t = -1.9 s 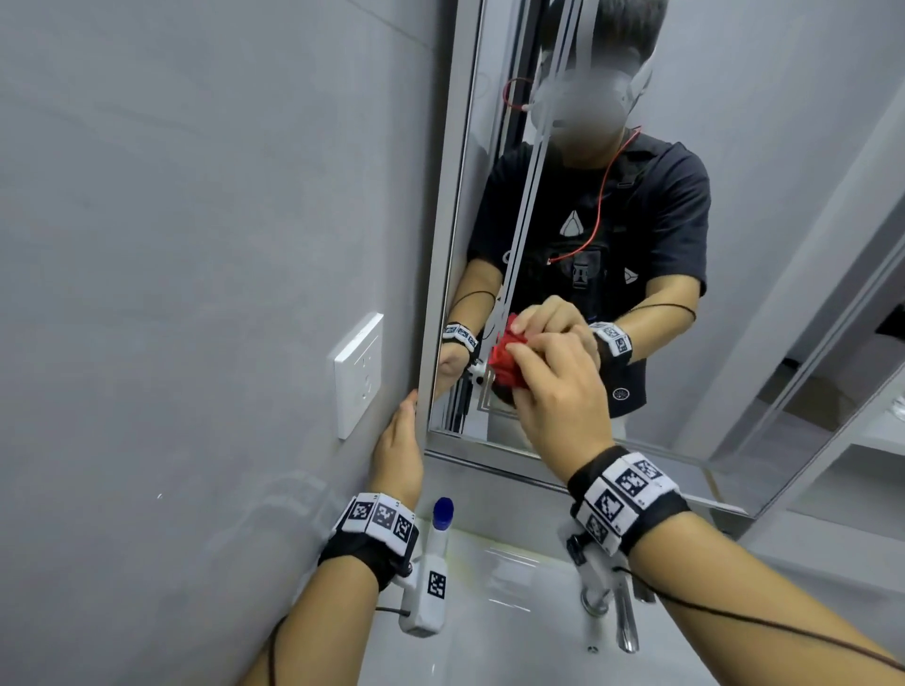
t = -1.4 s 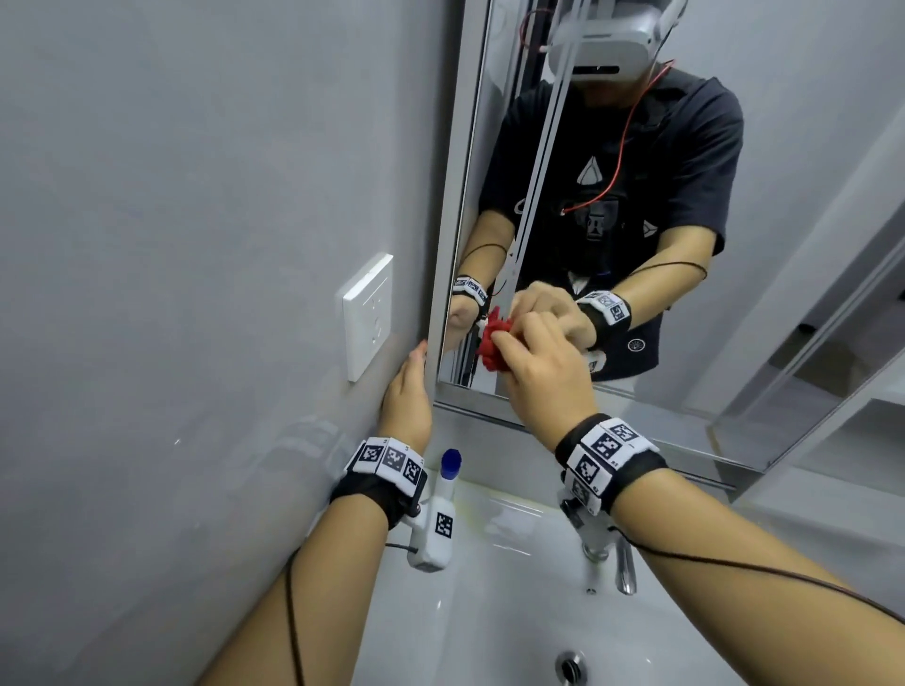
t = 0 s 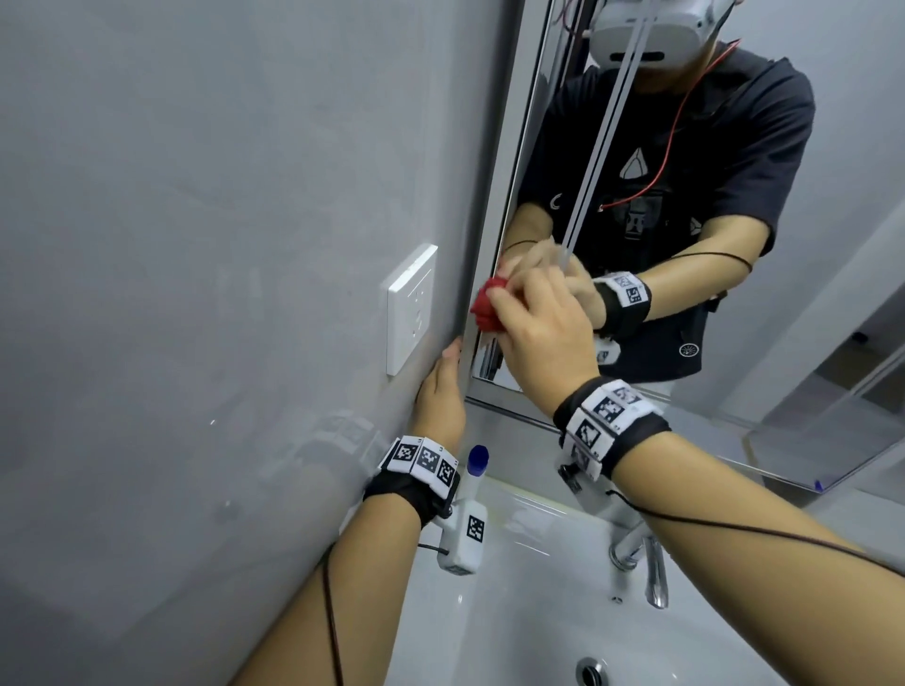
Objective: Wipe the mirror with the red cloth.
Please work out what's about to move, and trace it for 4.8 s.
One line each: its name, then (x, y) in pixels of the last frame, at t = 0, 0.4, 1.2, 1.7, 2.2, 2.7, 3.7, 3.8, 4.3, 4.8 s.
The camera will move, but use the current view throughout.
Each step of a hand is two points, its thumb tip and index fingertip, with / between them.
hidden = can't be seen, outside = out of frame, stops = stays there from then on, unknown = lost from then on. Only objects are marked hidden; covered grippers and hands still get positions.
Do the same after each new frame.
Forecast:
red cloth: (488, 307) (478, 329) (513, 360) (686, 410) (821, 468) (770, 509) (762, 483) (778, 481) (818, 429) (820, 446)
left hand: (453, 347)/(466, 331) (451, 344)/(473, 333) (449, 345)/(464, 337) (482, 356)/(468, 337) (518, 394)/(508, 387) (609, 444)/(623, 457) (642, 418)/(651, 430) (640, 419)/(646, 428) (635, 429)/(633, 439) (635, 435)/(640, 447)
right hand: (505, 308)/(506, 302) (497, 326)/(495, 321) (535, 365)/(527, 359) (703, 424)/(697, 399) (824, 486)/(834, 469) (787, 532)/(781, 513) (777, 497)/(775, 483) (784, 497)/(785, 480) (830, 446)/(830, 428) (831, 470)/(834, 445)

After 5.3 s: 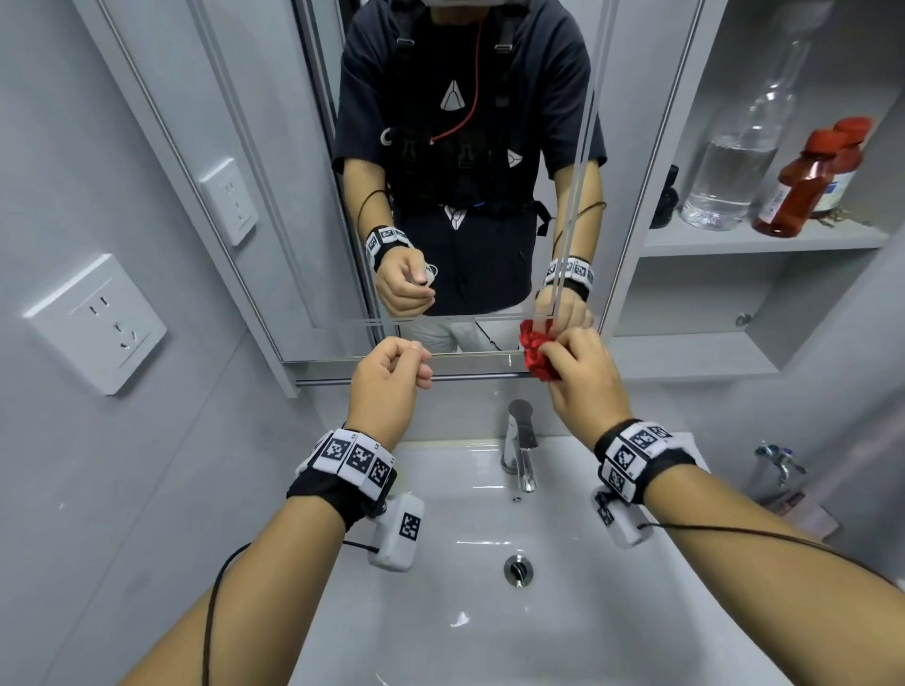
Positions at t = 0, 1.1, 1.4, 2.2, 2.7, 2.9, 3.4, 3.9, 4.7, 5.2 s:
red cloth: (539, 355) (527, 338) (529, 294) (522, 301) (504, 340) (507, 328) (502, 303) (487, 350) (482, 354) (473, 317)
left hand: (412, 349)/(426, 362) (396, 354)/(411, 368) (401, 361)/(414, 374) (384, 362)/(399, 372) (380, 372)/(394, 382) (371, 372)/(387, 380) (377, 368)/(393, 376) (381, 373)/(395, 383) (361, 375)/(377, 381) (354, 374)/(368, 381)
right hand: (560, 368)/(551, 356) (538, 342)/(536, 332) (537, 303)/(535, 291) (534, 313)/(530, 297) (516, 345)/(512, 336) (515, 336)/(514, 326) (511, 311)/(510, 302) (500, 354)/(497, 348) (498, 364)/(492, 354) (481, 323)/(479, 314)

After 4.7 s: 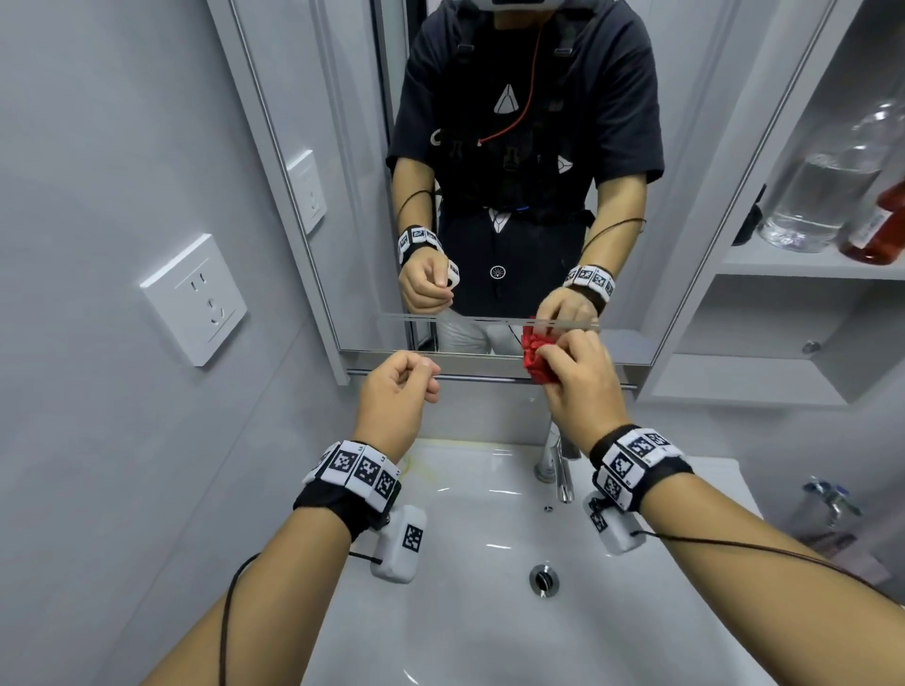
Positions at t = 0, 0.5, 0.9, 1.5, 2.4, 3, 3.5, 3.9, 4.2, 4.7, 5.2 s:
red cloth: (539, 359) (536, 321) (528, 313) (515, 364) (503, 342) (491, 348) (485, 358) (477, 353) (469, 378) (457, 351) (458, 324)
left hand: (421, 369)/(436, 377) (413, 368)/(427, 376) (411, 373)/(425, 378) (367, 354)/(322, 335) (344, 369)/(330, 325) (349, 368)/(323, 325) (345, 373)/(323, 326) stops
right hand: (554, 370)/(549, 360) (543, 328)/(542, 319) (540, 323)/(537, 308) (529, 373)/(525, 365) (514, 342)/(511, 334) (508, 356)/(501, 347) (495, 363)/(493, 356) (488, 361)/(484, 351) (489, 379)/(482, 373) (466, 355)/(464, 348) (468, 326)/(466, 315)

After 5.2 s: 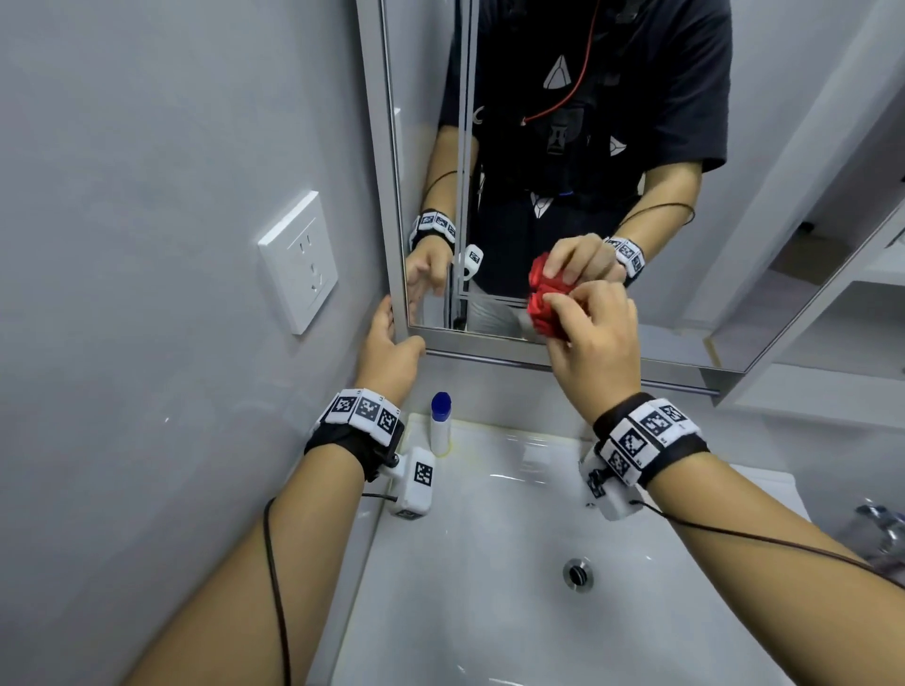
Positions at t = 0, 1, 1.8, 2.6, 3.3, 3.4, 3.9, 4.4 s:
red cloth: (546, 311) (513, 338) (505, 319) (485, 307) (469, 306) (465, 320) (451, 351) (439, 317)
left hand: (417, 355)/(393, 302) (417, 351)/(393, 301) (406, 340)/(400, 297) (396, 329)/(394, 296) (394, 329)/(393, 295) (394, 330)/(393, 295) (392, 330)/(394, 297) (384, 316)/(394, 295)
right hand: (557, 314)/(556, 301) (529, 339)/(524, 335) (525, 326)/(515, 310) (506, 312)/(498, 301) (488, 304)/(478, 297) (481, 317)/(477, 314) (471, 351)/(462, 347) (463, 316)/(451, 309)

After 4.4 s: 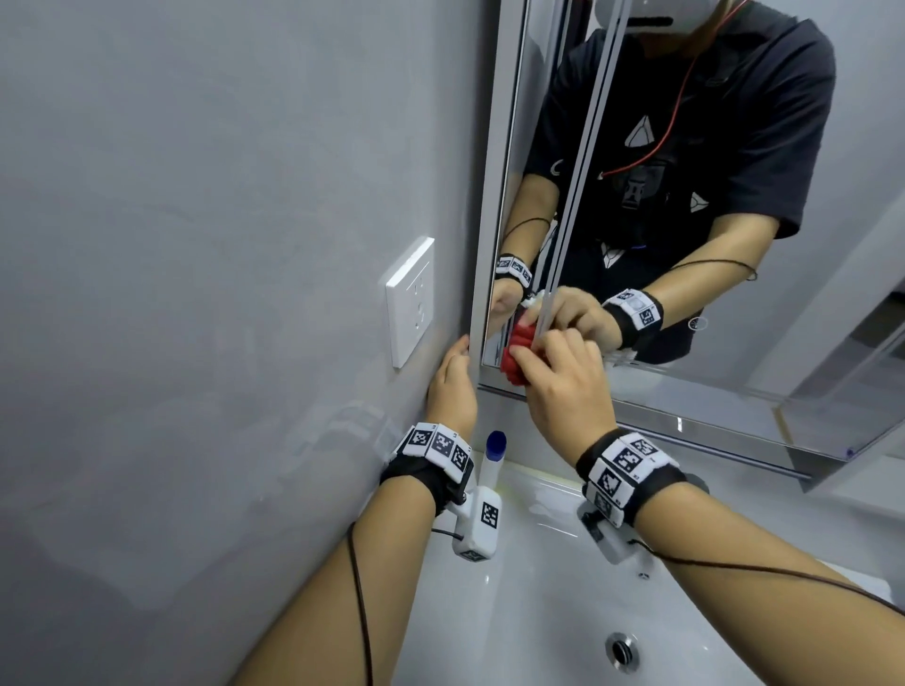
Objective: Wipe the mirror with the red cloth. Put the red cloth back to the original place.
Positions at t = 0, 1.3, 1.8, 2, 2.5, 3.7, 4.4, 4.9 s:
red cloth: (516, 361) (495, 364) (488, 384) (484, 361) (535, 389) (831, 515) (811, 544) (890, 583)
left hand: (463, 354)/(471, 333) (457, 349)/(469, 348) (444, 377)/(456, 374) (445, 382)/(459, 380) (453, 389)/(471, 391) (763, 510)/(780, 528) (775, 536)/(783, 542) (856, 577)/(841, 556)
right hand: (540, 362)/(529, 354) (514, 366)/(507, 361) (505, 385)/(500, 382) (503, 365)/(494, 360) (553, 396)/(552, 400) (824, 533)/(857, 518) (851, 553)/(856, 558) outside

